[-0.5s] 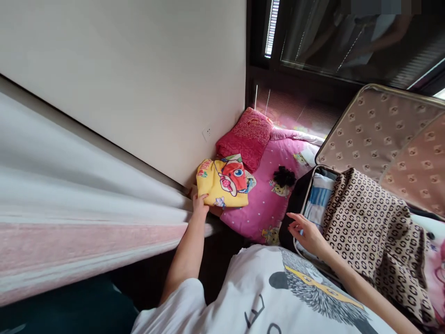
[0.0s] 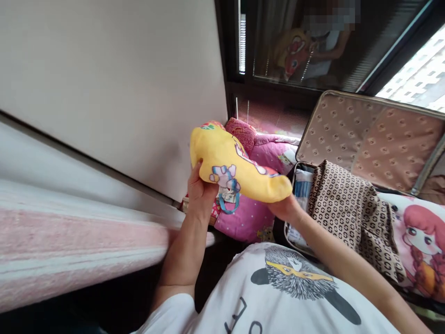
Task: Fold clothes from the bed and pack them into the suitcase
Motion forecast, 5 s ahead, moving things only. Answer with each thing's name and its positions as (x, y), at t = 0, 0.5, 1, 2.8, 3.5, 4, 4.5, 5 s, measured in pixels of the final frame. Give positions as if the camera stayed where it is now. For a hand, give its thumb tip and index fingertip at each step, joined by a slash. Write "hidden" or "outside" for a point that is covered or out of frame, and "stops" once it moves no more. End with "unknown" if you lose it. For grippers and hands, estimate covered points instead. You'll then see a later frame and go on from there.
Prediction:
yellow cartoon blanket: (235, 167) (348, 179) (384, 224) hidden (402, 237) (388, 223) (417, 237) (362, 227)
left hand: (205, 161)/(207, 153) (313, 155)/(301, 143) (341, 220)/(326, 213) unknown

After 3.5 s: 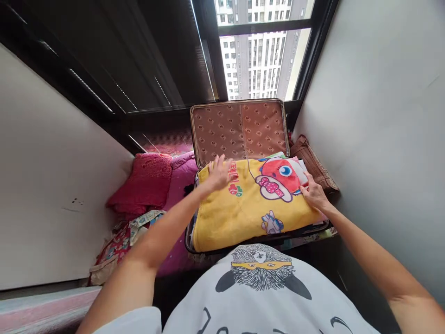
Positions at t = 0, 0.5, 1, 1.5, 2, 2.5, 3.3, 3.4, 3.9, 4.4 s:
black suitcase: (247, 165) (247, 165) (247, 165) (247, 165) (247, 165) (247, 165) (248, 165) (249, 162) (244, 146) (264, 194)
left hand: (237, 181)/(232, 164) (215, 226)/(230, 213) (230, 178)/(230, 170) (223, 170)/(222, 172) (220, 167)/(220, 166) (252, 189)/(250, 176) (250, 191)/(249, 177) (251, 191)/(249, 177) (252, 185)/(250, 174) (184, 217)/(195, 214)
right hand: (298, 185)/(300, 172) (296, 204)/(292, 194) (273, 170)/(272, 158) (270, 168)/(269, 166) (271, 168)/(269, 166) (270, 165)/(269, 164) (238, 101)/(247, 104) (238, 99)/(247, 100) (256, 98)/(260, 105) (290, 230)/(273, 227)

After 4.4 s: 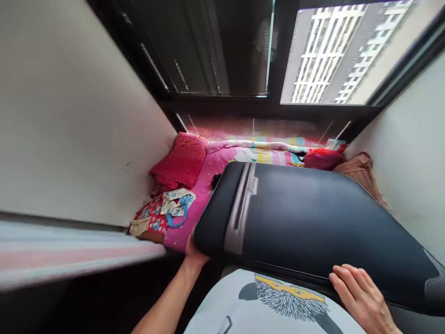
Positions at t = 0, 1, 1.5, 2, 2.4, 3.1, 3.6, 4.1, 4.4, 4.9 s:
black suitcase: (309, 223) (306, 223) (300, 222) (282, 218) (281, 216) (284, 211) (273, 210) (274, 214) (275, 217) (281, 215)
left hand: (216, 217)/(225, 213) (213, 235)/(210, 234) (229, 215)/(224, 202) (274, 230)/(279, 213) (271, 233)/(277, 217) (268, 224)/(273, 211) (227, 207)/(220, 195) (231, 209)/(224, 196) (230, 210)/(223, 198) (243, 200)/(246, 193)
right hand: (341, 290)/(319, 278) (313, 279)/(305, 276) (326, 265)/(321, 256) (305, 269)/(303, 247) (308, 270)/(304, 249) (384, 205)/(376, 199) (360, 185)/(348, 193) (359, 183)/(350, 191) (356, 184)/(346, 194) (351, 180)/(347, 186)

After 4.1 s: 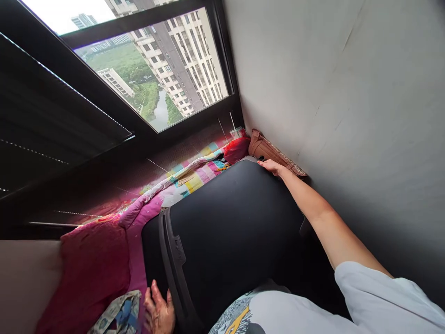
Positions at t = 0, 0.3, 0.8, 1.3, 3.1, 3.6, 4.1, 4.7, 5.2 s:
black suitcase: (222, 237) (224, 238) (222, 233) (226, 231) stops
left hand: (166, 287)/(152, 279) (168, 288)/(154, 281) (166, 271)/(168, 257) (213, 255)/(203, 238) (222, 250)/(213, 232) stops
right hand: (255, 160)/(258, 169) (256, 162)/(257, 173) (251, 161)/(254, 165) (252, 163)/(258, 163) (210, 182)/(216, 178) (207, 176)/(212, 174) (211, 175)/(213, 175) unknown

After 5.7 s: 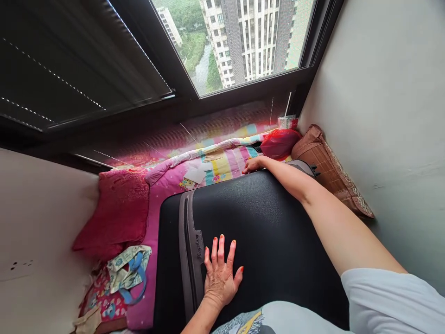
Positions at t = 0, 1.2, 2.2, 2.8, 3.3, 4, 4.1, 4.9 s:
black suitcase: (250, 243) (257, 237) (255, 239) (255, 240) (254, 235) (243, 237) (239, 239) (245, 256)
left hand: (242, 264)/(234, 241) (236, 262)/(233, 241) (277, 181)/(266, 171) (275, 183)/(265, 171) (274, 183)/(265, 171) (312, 316)/(326, 284) (312, 316)/(325, 283) (269, 333)/(291, 316)
right hand: (242, 178)/(248, 178) (277, 172)/(277, 171) (274, 171)/(276, 171) (279, 163)/(281, 158) (318, 191)/(324, 189) (359, 263)/(363, 260) (363, 269)/(370, 268) outside

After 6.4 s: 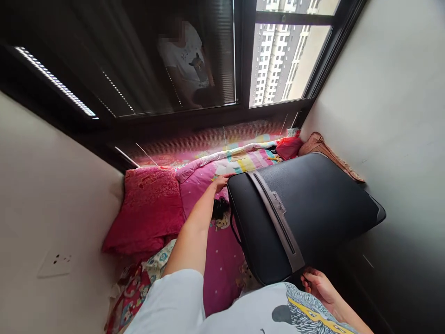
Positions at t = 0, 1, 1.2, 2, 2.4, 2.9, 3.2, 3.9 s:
black suitcase: (299, 213) (293, 212) (292, 214) (300, 206) (306, 201) (305, 197) (304, 200) (291, 205)
left hand: (236, 177)/(237, 176) (240, 174)/(241, 177) (240, 172)/(240, 176) (237, 263)/(242, 265) (277, 293)/(273, 289) (296, 280)/(292, 281) (292, 278)/(289, 280) (260, 302)/(271, 301)
right hand: (301, 275)/(306, 275) (299, 273)/(306, 280) (299, 274)/(305, 279) (301, 273)/(301, 274) (296, 276)/(297, 281) (297, 276)/(302, 285) (299, 277)/(299, 280) (355, 239)/(353, 245)

